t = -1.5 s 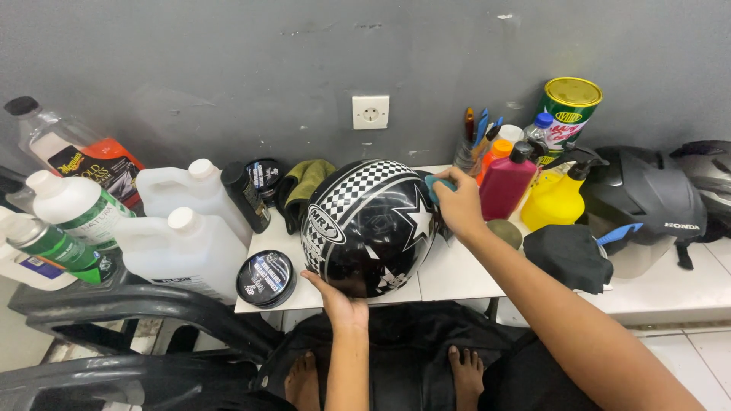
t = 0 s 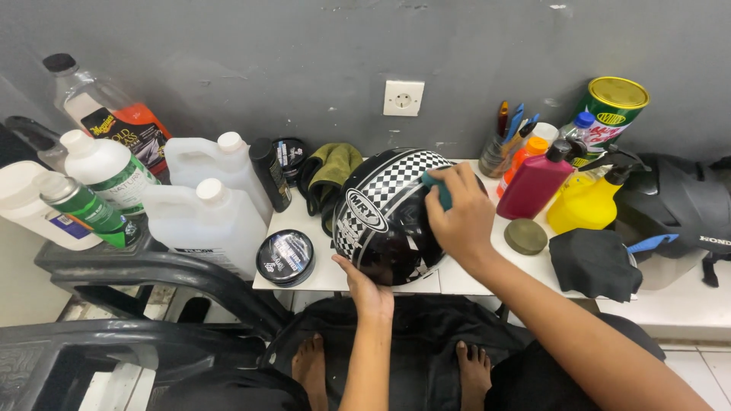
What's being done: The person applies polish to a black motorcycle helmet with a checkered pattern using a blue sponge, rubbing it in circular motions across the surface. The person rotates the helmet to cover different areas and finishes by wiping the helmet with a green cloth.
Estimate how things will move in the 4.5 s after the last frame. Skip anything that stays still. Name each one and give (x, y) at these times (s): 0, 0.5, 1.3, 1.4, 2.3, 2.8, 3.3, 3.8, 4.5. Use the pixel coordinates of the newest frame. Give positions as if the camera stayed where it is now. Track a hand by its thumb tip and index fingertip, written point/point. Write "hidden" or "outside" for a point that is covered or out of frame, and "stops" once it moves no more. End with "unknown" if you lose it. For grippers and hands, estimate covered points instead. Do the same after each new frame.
blue polishing sponge: (439, 188) (412, 206) (368, 260) (381, 225) (450, 184) (456, 188) (447, 192) (471, 213) (478, 224)
left hand: (332, 252)/(356, 239) (332, 252)/(360, 238) (332, 253)/(357, 267) (329, 251)/(358, 235) (327, 251)/(351, 233) stops
right hand: (435, 189)/(428, 177) (406, 207)/(398, 197) (360, 271)/(354, 267) (377, 239)/(370, 229) (446, 184)/(439, 171) (451, 189)/(445, 175) (440, 194)/(435, 180) (464, 210)/(460, 202) (478, 222)/(474, 217)

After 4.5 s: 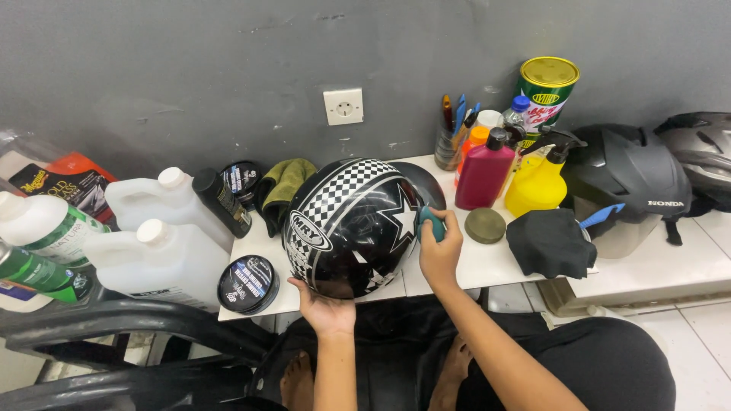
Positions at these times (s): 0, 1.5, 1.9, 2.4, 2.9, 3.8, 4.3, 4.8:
blue polishing sponge: (431, 224) (415, 209) (364, 219) (333, 239) (326, 271) (386, 192) (411, 204) (406, 205)
right hand: (430, 221)/(427, 217) (411, 206)/(405, 200) (360, 219)/(352, 209) (333, 249)/(321, 240) (326, 279)/(314, 271) (381, 192)/(369, 181) (407, 201)/(399, 188) (402, 201)/(395, 192)

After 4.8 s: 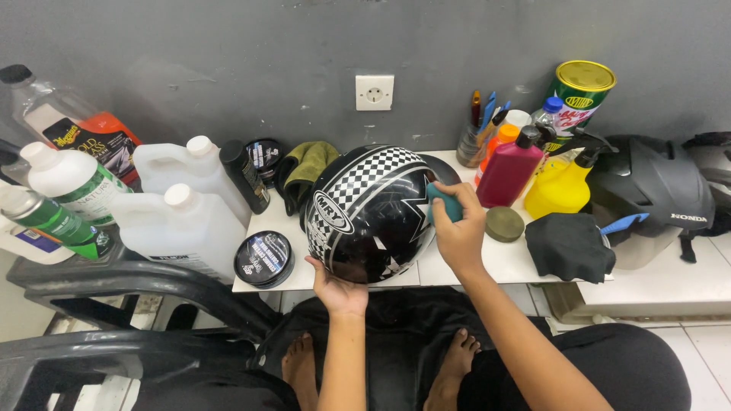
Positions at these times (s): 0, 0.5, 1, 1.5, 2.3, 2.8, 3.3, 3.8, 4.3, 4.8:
blue polishing sponge: (443, 202) (447, 201) (446, 200) (408, 202) (335, 271) (350, 233) (426, 185) (448, 194) (450, 200) (452, 208)
right hand: (440, 198)/(434, 188) (443, 199)/(438, 188) (442, 198)/(437, 188) (403, 200)/(396, 182) (337, 284)/(323, 275) (355, 243)/(341, 236) (427, 187)/(421, 177) (448, 195)/(445, 184) (450, 202)/(446, 190) (450, 210)/(447, 199)

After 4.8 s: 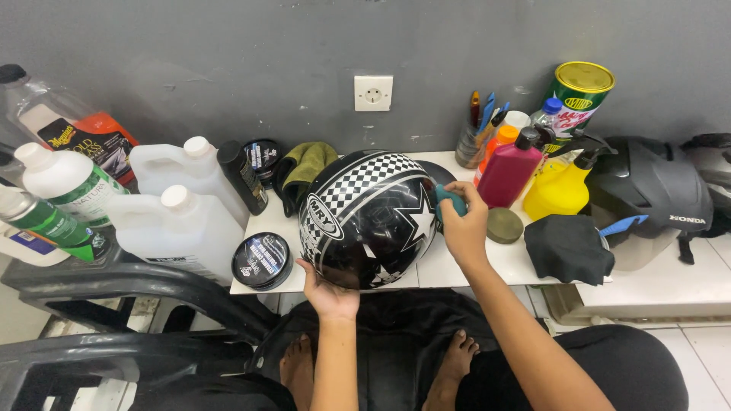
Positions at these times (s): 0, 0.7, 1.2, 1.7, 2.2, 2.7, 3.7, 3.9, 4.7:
black checkered motorcycle helmet: (368, 219) (367, 216) (367, 218) (364, 217) (366, 220) (369, 219) (363, 222) (361, 223) (351, 215)
blue polishing sponge: (450, 202) (442, 226) (441, 230) (440, 213) (421, 195) (408, 194) (440, 175) (409, 204) (374, 260)
left hand: (298, 260)/(321, 239) (298, 257)/(323, 238) (299, 259)/(322, 237) (297, 259)/(322, 237) (297, 260)/(326, 237) (301, 260)/(331, 239) (302, 272)/(330, 247) (300, 273)/(334, 247) (274, 250)/(323, 237)
right hand: (447, 204)/(445, 193) (442, 227)/(438, 220) (443, 234)/(443, 228) (442, 212)/(437, 205) (418, 195)/(411, 186) (405, 188)/(399, 177) (432, 183)/(445, 147) (401, 222)/(409, 182) (377, 273)/(363, 264)

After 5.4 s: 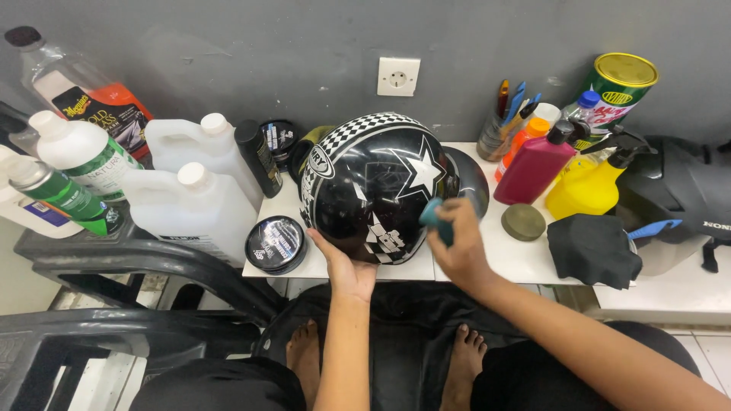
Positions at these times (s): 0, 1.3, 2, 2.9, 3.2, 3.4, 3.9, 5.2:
black checkered motorcycle helmet: (377, 187) (371, 188) (367, 191) (371, 195) (373, 198) (373, 199) (380, 195) (374, 205)
blue polishing sponge: (437, 220) (385, 251) (419, 187) (398, 169) (367, 170) (376, 164) (328, 203) (450, 164)
left hand: (302, 220)/(342, 210) (301, 223)/(344, 212) (297, 230)/(337, 214) (298, 235)/(340, 220) (300, 236)/(342, 222) (300, 236)/(342, 224) (308, 248)/(348, 223) (309, 254)/(342, 230)
right hand: (432, 223)/(438, 216) (386, 261)/(388, 254) (417, 190)/(417, 180) (395, 172)/(393, 157) (370, 181)/(367, 168) (377, 169)/(377, 157) (337, 213)/(337, 202) (450, 171)/(451, 169)

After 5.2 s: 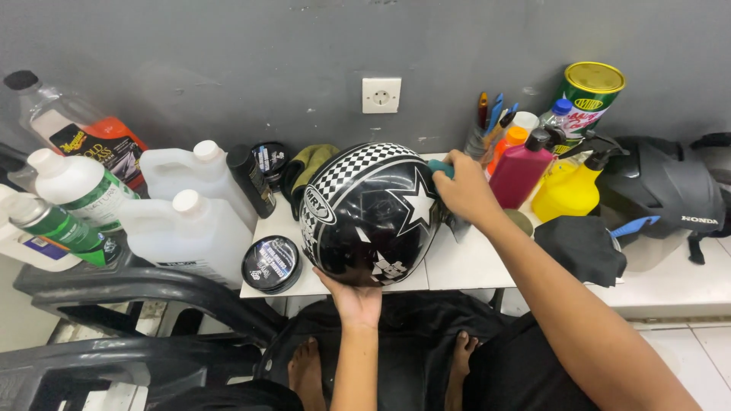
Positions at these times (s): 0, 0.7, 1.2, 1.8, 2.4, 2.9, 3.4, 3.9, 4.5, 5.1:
black checkered motorcycle helmet: (371, 213) (369, 216) (375, 220) (384, 222) (395, 209) (406, 210) (418, 215) (417, 206) (425, 195) (419, 188)
blue polishing sponge: (441, 170) (429, 173) (449, 181) (459, 183) (457, 140) (393, 114) (393, 133) (405, 121) (435, 150) (428, 142)
left hand: (313, 264)/(342, 239) (310, 264)/(341, 242) (317, 265)/(342, 250) (304, 244)/(333, 230) (327, 260)/(350, 234) (391, 299)/(415, 258) (443, 291)/(440, 315) (444, 273)/(448, 281) (373, 253)/(383, 254) (356, 250)/(353, 244)
right hand: (441, 177)/(442, 176) (428, 180)/(423, 175) (448, 189)/(444, 185) (462, 180)/(458, 182) (456, 137)/(448, 138) (400, 116)/(392, 121) (395, 130)/(388, 138) (401, 122)/(393, 124) (429, 153)/(423, 129) (422, 143)/(413, 127)

